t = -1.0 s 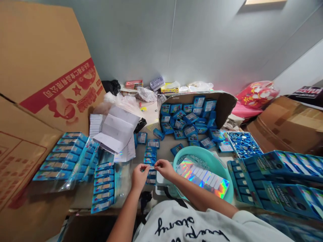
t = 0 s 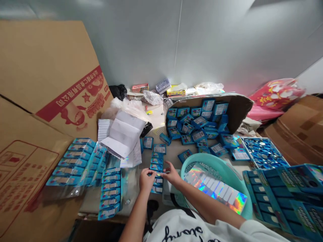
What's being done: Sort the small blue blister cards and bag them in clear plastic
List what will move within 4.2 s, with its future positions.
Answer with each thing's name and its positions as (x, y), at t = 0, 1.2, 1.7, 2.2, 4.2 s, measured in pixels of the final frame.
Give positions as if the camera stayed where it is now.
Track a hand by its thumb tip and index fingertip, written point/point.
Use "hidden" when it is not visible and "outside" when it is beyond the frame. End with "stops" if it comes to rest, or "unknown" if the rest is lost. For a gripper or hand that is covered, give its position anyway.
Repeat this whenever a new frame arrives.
left hand: (155, 172)/(154, 173) (142, 229)/(144, 225) unknown
right hand: (161, 175)/(166, 162) (198, 176)/(198, 173) unknown

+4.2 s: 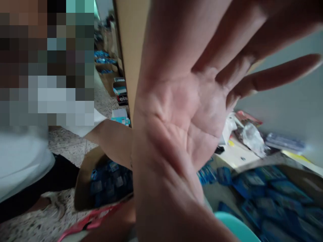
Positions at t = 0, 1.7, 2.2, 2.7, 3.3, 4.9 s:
holographic sticker sheet: hidden hidden hidden (180, 198) (185, 194) outside
small holographic sticker: hidden hidden hidden hidden (198, 177) (200, 170)

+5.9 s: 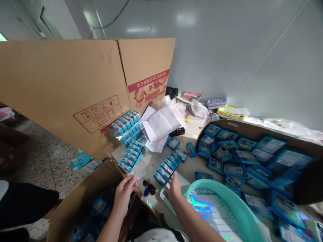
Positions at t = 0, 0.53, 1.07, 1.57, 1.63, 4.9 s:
holographic sticker sheet: (212, 215) (212, 215) (212, 215) (212, 215) (212, 215) (141, 163)
small holographic sticker: (140, 176) (159, 171) (171, 161) (173, 163) (173, 163) hidden
left hand: (135, 178)/(135, 175) (156, 169)/(158, 167) (169, 160)/(170, 157) stops
right hand: (173, 170)/(165, 171) (161, 171)/(163, 166) (174, 161)/(175, 162) (176, 165)/(176, 167) (177, 166)/(176, 168) (147, 175)/(151, 160)

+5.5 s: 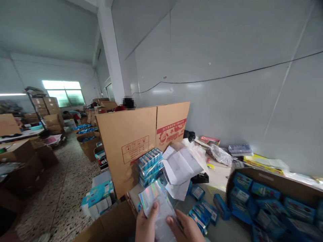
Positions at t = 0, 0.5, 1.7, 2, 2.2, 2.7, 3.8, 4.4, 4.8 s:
holographic sticker sheet: (159, 212) (170, 213) (212, 217) (212, 219) (210, 219) (203, 216) (200, 234) outside outside
small holographic sticker: hidden hidden hidden hidden (164, 185) (156, 199) outside (187, 214) (194, 201)
left hand: (156, 200)/(158, 199) (162, 197)/(160, 189) (167, 188)/(170, 175) (167, 188)/(169, 178) (164, 193)/(168, 184) (159, 199)/(162, 199) outside (193, 218)/(189, 215) (195, 199)/(191, 194)
right hand: (166, 217)/(168, 224) (180, 211)/(177, 210) (177, 186)/(175, 193) (176, 186)/(175, 192) (174, 187)/(174, 194) (168, 196)/(168, 201) (184, 202)/(185, 210) outside (197, 208)/(199, 205)

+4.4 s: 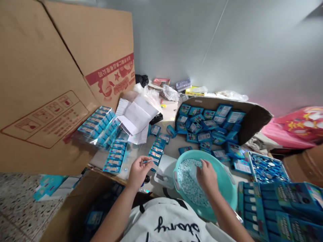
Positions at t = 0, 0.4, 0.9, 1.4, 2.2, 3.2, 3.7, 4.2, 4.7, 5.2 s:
holographic sticker sheet: (194, 187) (204, 187) (204, 187) (204, 187) (203, 186) (190, 168) (173, 174) (167, 165) (160, 179) (159, 163)
small holographic sticker: (148, 161) (153, 146) (160, 145) (161, 144) hidden hidden hidden hidden hidden hidden
left hand: (153, 162)/(150, 160) (153, 144)/(149, 141) (158, 143)/(159, 142) (158, 141)/(157, 137) (166, 155)/(164, 154) (187, 157)/(187, 155) (166, 156)/(164, 159) (146, 156)/(136, 134) (130, 149)/(125, 142) (149, 154)/(149, 140)
right hand: (198, 166)/(199, 160) (155, 150)/(157, 146) (164, 147)/(165, 151) (165, 146)/(163, 148) (197, 180)/(198, 172) (195, 171)/(202, 155) (182, 161)/(179, 164) (164, 154)/(160, 152) (158, 162)/(158, 162) (145, 180)/(140, 161)

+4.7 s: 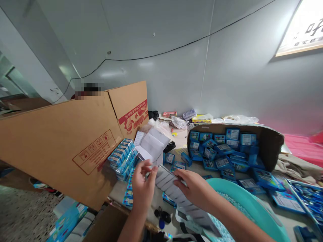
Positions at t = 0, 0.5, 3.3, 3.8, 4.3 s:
holographic sticker sheet: (179, 195) (176, 179) hidden hidden (245, 220)
small holographic sticker: hidden hidden hidden (164, 181) (178, 174)
left hand: (154, 167)/(150, 162) (168, 171)/(167, 160) unknown
right hand: (176, 180)/(176, 181) (168, 193)/(162, 178) unknown

